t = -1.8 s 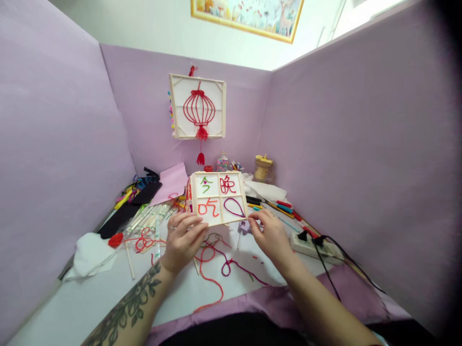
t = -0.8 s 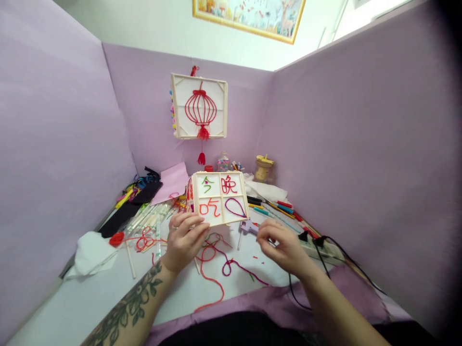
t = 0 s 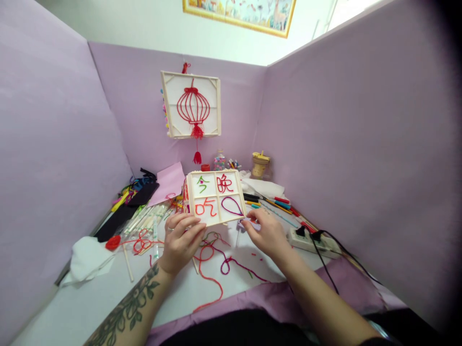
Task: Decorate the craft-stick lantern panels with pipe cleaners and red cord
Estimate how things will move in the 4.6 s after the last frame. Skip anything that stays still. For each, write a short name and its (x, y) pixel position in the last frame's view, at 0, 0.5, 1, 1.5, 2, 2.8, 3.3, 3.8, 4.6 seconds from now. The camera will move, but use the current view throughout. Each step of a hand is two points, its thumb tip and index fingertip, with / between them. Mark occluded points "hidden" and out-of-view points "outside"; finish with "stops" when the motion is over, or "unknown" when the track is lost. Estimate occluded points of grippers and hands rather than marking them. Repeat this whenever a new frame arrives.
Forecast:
right hand: (246, 221)/(247, 220) (241, 281)/(243, 289) (252, 216)/(248, 216) (242, 219)/(249, 228) (234, 265)/(240, 274) (306, 230)/(305, 239) (344, 259)/(355, 269) (322, 271)/(332, 281) (286, 273)/(288, 282)

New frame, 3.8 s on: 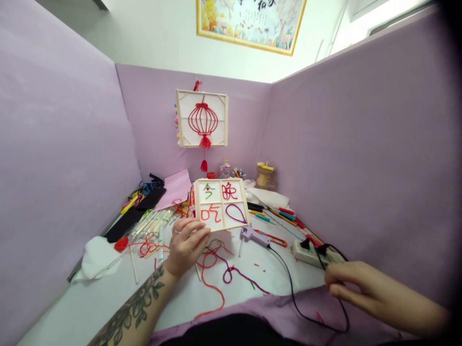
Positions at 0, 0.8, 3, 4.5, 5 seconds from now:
right hand: (325, 283)/(336, 296) (289, 284)/(291, 294) (307, 263)/(276, 327) (241, 247)/(239, 251) (288, 261)/(286, 265)

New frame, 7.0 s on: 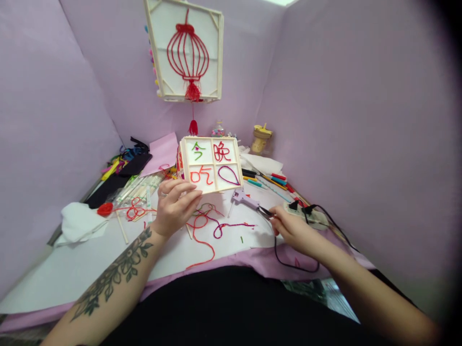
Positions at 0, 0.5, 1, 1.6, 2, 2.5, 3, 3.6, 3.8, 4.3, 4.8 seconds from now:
orange thread snips: (269, 215) (267, 230) (262, 228) (259, 226) (259, 223) (255, 220) (252, 218) (250, 214) (250, 215) (269, 193) (262, 197)
right hand: (272, 217)/(267, 218) (271, 236)/(266, 223) (268, 234)/(261, 222) (266, 231)/(260, 224) (265, 228)/(260, 219) (263, 224)/(256, 213) (259, 221)/(253, 211) (259, 217)/(250, 210) (260, 216)/(251, 208) (272, 200)/(268, 197) (248, 212)/(242, 212)

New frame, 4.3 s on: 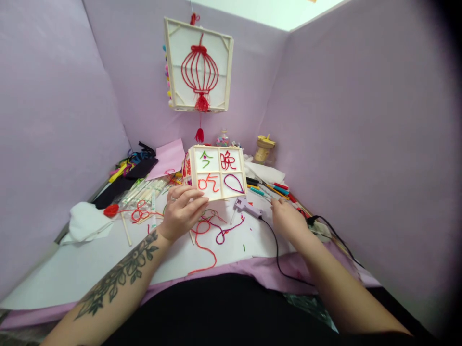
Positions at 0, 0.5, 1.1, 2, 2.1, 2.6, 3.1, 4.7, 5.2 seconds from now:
craft-stick lantern box with yarn characters: (217, 173) (217, 173) (217, 177) (215, 177) (216, 176) (213, 182) stops
magenta yarn strand: (225, 232) (226, 231) (243, 225) (227, 230) (232, 231) (233, 219) (216, 215) (208, 197) (205, 201)
orange thread snips: (273, 202) (268, 213) stops
left hand: (205, 204)/(209, 201) (205, 204)/(208, 201) (205, 207)/(207, 206) (201, 202)/(204, 202) (200, 201)/(204, 202) (236, 228)/(236, 212) (216, 206)/(216, 212) (205, 215)/(206, 223) unknown
right hand: (275, 210)/(271, 207) (251, 220)/(245, 220) (266, 219)/(266, 225) (249, 212)/(250, 219) (253, 219)/(254, 224) (234, 220)/(234, 223) (227, 221)/(223, 211) unknown

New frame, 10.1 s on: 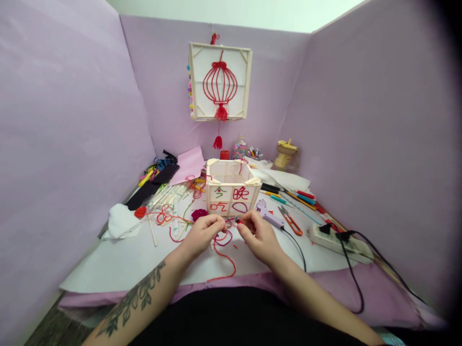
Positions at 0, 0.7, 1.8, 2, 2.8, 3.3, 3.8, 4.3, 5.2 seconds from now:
red lighter: (242, 223) (262, 221) (268, 215) (268, 215) (263, 218) (259, 215) (247, 217) (237, 214) (237, 215)
left hand: (225, 222)/(225, 233) (219, 216)/(220, 225) (221, 217)/(220, 226) (221, 217)/(220, 226) (221, 217)/(220, 226) (221, 217)/(220, 227) (230, 226)/(228, 237) (228, 229)/(232, 231) (227, 230)/(231, 228)
right hand: (237, 225)/(242, 226) (260, 210)/(259, 220) (271, 205)/(262, 213) (271, 205)/(262, 211) (260, 216)/(252, 212) (257, 217)/(250, 216) (247, 213)/(240, 208) (235, 214)/(235, 218) (237, 216)/(236, 222)

